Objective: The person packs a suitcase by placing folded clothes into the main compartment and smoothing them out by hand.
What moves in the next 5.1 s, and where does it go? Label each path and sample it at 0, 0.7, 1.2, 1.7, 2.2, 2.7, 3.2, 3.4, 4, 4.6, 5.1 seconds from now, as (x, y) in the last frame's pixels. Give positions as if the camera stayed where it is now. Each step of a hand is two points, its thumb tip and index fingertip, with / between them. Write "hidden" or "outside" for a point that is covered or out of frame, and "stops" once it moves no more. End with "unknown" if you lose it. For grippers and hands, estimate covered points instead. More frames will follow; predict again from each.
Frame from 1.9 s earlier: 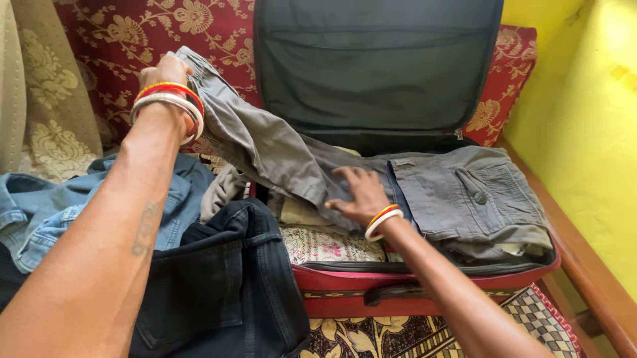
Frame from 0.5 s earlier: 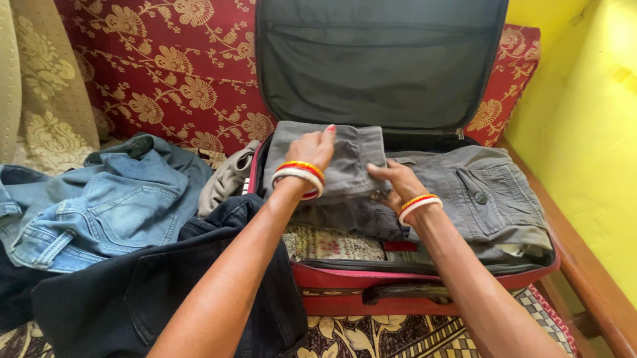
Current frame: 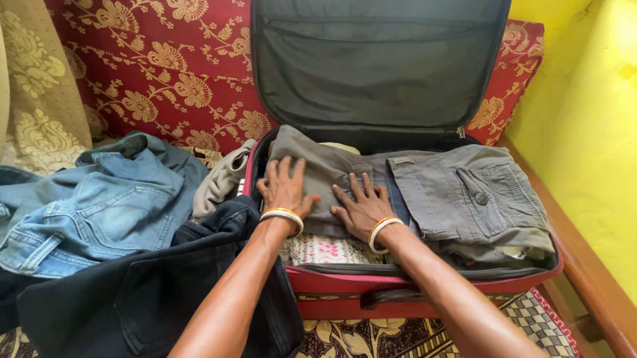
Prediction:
grey cargo trousers: (408, 194) (406, 191) (403, 195) (404, 195) (403, 196) (398, 188) (467, 196) (469, 199) (405, 192) (395, 193) (391, 191)
left hand: (313, 196)/(300, 160) (287, 172)/(267, 175) (288, 174)/(267, 177) (287, 175)/(267, 178) (287, 174)/(266, 175) (240, 106)/(227, 96) (469, 176)/(448, 161) (415, 173)/(398, 169) (382, 211)/(374, 192) (381, 171)/(361, 154) (378, 186)/(364, 163)
right hand: (335, 204)/(336, 178) (374, 186)/(386, 165) (395, 217)/(395, 175) (418, 205)/(401, 188) (422, 202)/(413, 178) (524, 152)/(524, 125) (569, 154)/(566, 127) (587, 160)/(585, 133) (399, 111)/(393, 91) (367, 213)/(366, 183) (393, 178)/(388, 167)

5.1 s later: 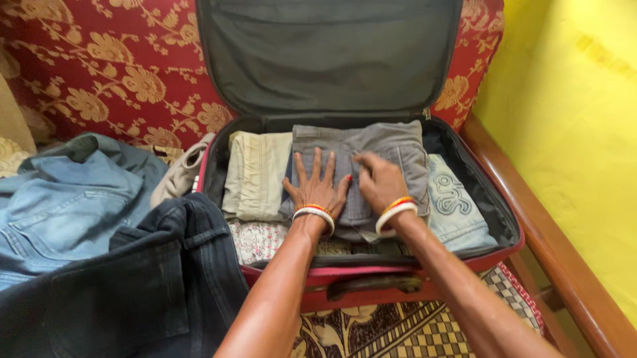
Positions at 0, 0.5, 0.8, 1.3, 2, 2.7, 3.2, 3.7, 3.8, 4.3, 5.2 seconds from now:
left hand: (346, 175)/(331, 151) (349, 181)/(326, 152) (328, 163)/(295, 149) (373, 159)/(359, 139) (342, 168)/(330, 144) (338, 166)/(328, 146) (338, 169)/(328, 145) (339, 167)/(327, 146) (338, 167)/(327, 146) (389, 193)/(378, 157) (330, 164)/(290, 155)
right hand: (359, 166)/(355, 154) (364, 161)/(371, 144) (368, 158)/(373, 143) (374, 161)/(374, 146) (350, 157)/(349, 140) (361, 166)/(372, 167) (339, 155)/(350, 135) (385, 161)/(399, 142) (385, 166)/(403, 146) stops

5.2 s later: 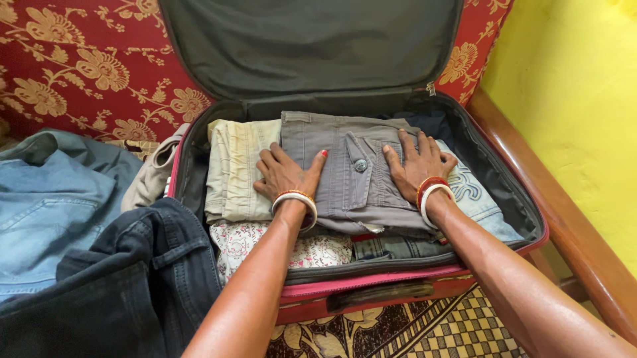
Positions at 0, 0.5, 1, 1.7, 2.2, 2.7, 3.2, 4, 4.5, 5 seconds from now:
left hand: (322, 154)/(278, 145) (321, 151)/(307, 120) (318, 154)/(305, 128) (360, 159)/(338, 128) (318, 158)/(298, 133) (296, 139)/(269, 132) (360, 144)/(342, 120) (331, 160)/(310, 132) (320, 148)/(288, 126) (311, 143)/(276, 128)
right hand: (387, 150)/(402, 130) (367, 130)/(379, 107) (381, 145)/(395, 125) (386, 147)/(396, 128) (377, 146)/(386, 120) (385, 140)/(390, 125) (384, 144)/(389, 130) (363, 145)/(364, 127) (401, 136)/(418, 112) (375, 152)/(380, 130)

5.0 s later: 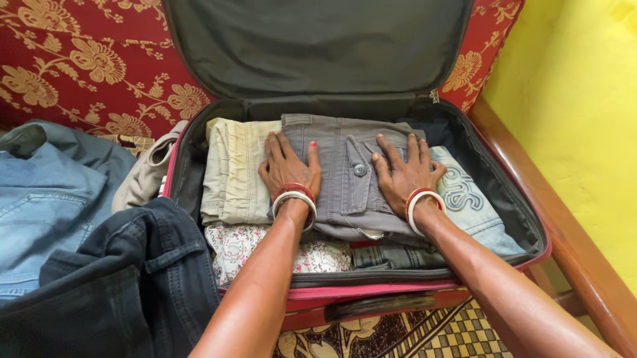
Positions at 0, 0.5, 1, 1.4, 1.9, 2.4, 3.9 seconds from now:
left hand: (312, 146)/(277, 130) (380, 136)/(363, 104) (336, 159)/(315, 133) (327, 162)/(311, 136) (324, 163)/(310, 136) (322, 162)/(309, 135) (318, 177)/(272, 171)
right hand: (377, 159)/(382, 137) (378, 158)/(383, 136) (378, 157)/(382, 137) (379, 152)/(384, 134) (362, 149)/(362, 132) (388, 134)/(391, 127) (401, 169)/(422, 172)

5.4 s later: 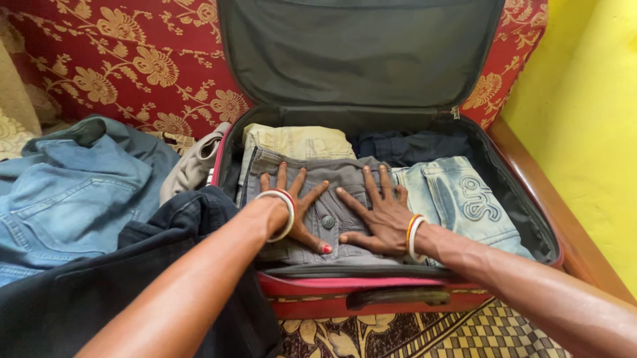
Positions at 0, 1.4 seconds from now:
left hand: (326, 255)/(326, 181) (337, 190)/(321, 158)
right hand: (343, 241)/(340, 190) (343, 184)/(347, 161)

